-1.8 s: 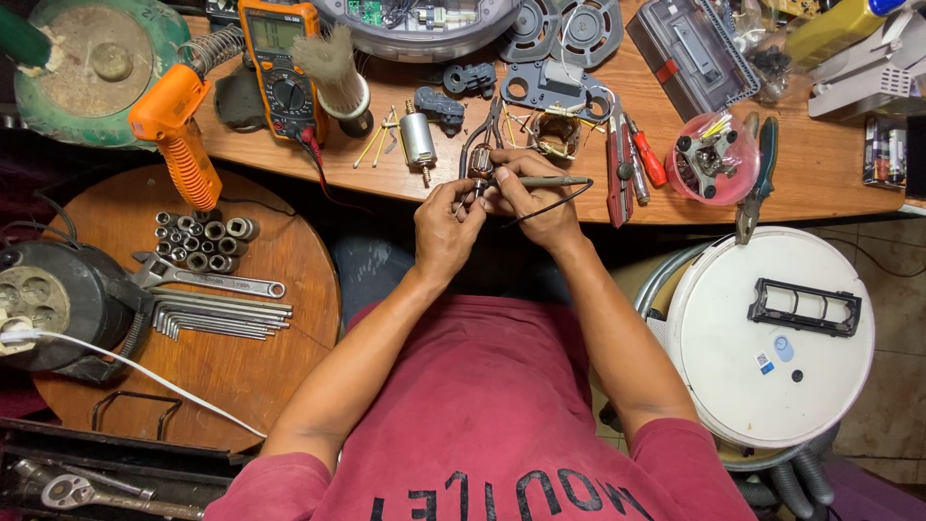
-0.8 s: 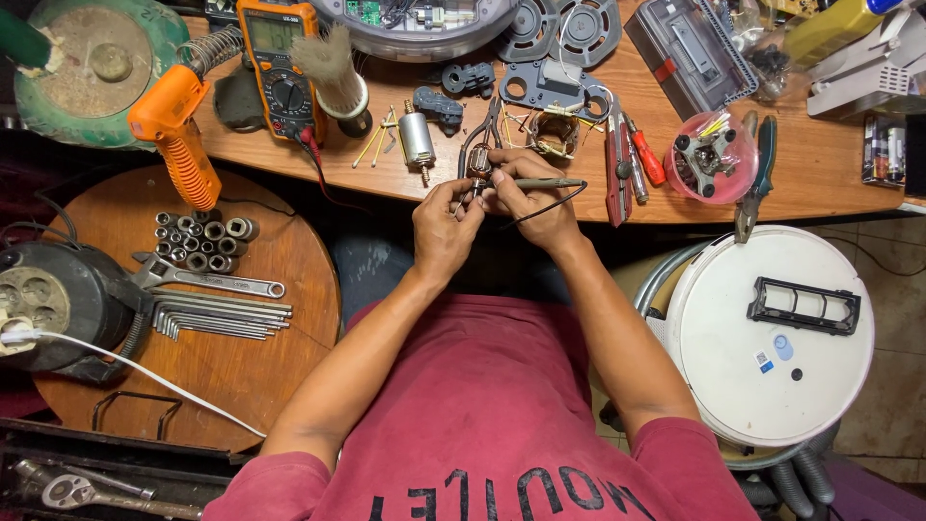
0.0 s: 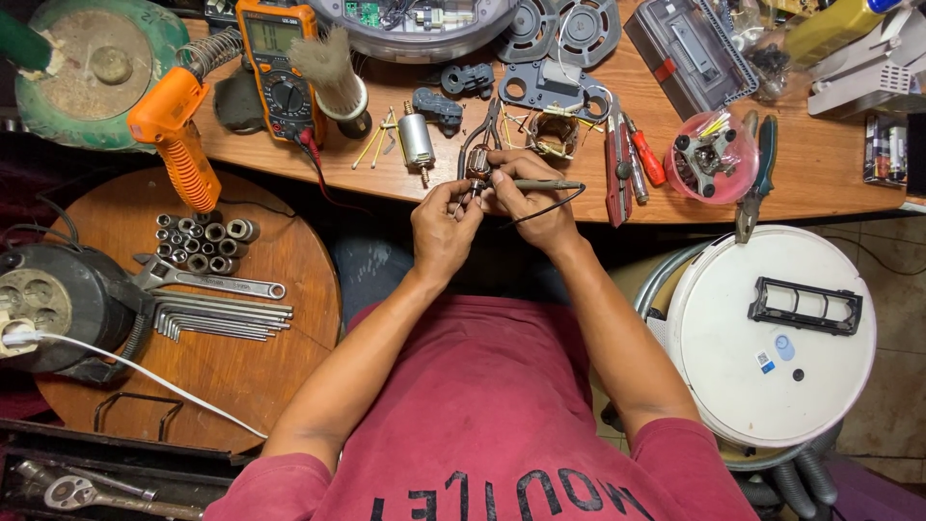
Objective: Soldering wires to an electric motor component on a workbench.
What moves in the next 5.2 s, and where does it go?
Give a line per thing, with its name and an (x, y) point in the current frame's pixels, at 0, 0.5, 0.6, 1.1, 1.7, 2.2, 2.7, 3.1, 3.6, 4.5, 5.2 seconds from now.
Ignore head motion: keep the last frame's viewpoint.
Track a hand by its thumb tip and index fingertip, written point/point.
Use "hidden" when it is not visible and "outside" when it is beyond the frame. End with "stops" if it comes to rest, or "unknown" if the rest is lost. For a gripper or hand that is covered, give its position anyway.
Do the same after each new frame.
right hand: (496, 172)/(497, 185) (494, 172)/(494, 185) (493, 171)/(495, 185) (498, 170)/(498, 183) (496, 172)/(498, 185) (499, 171)/(500, 184) (498, 169)/(495, 181) (495, 170)/(494, 181) (494, 169)/(493, 180) (496, 168)/(494, 181) (513, 164)/(501, 172)

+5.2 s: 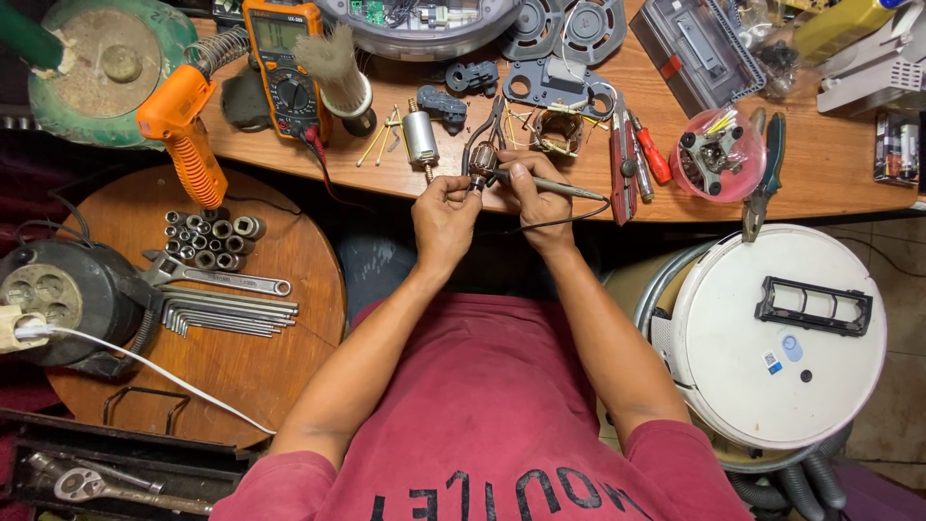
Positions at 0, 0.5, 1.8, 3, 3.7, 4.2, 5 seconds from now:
right hand: (513, 161)/(501, 169) (499, 169)/(493, 176) stops

